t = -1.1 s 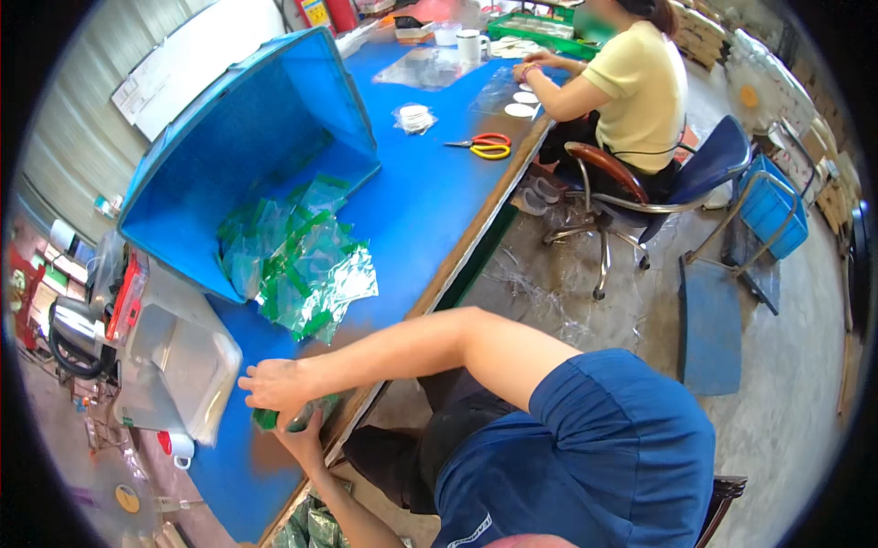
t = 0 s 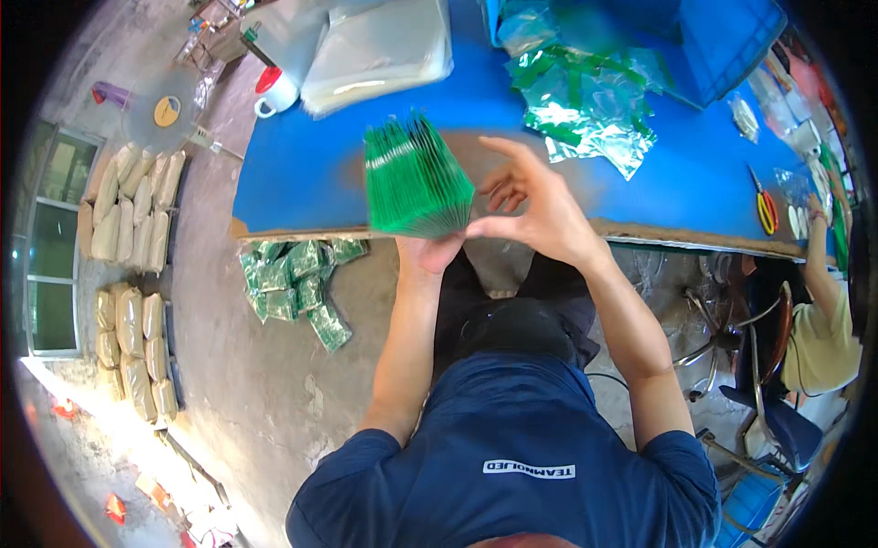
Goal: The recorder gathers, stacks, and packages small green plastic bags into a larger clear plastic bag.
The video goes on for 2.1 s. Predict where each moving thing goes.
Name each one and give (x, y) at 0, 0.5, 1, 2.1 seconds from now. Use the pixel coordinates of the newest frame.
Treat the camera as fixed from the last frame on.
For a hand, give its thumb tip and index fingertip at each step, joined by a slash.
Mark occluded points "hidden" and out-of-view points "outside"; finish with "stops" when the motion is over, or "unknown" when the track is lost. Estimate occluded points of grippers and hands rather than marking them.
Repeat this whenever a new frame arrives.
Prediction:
stack of small green plastic bags: (416, 181) (412, 197) stops
left hand: (400, 182)/(434, 161) (404, 205)/(435, 179) (406, 194)/(439, 184) (393, 208)/(428, 182)
right hand: (472, 229)/(484, 147) (469, 230)/(480, 204) (491, 213)/(484, 196) (478, 230)/(462, 220)

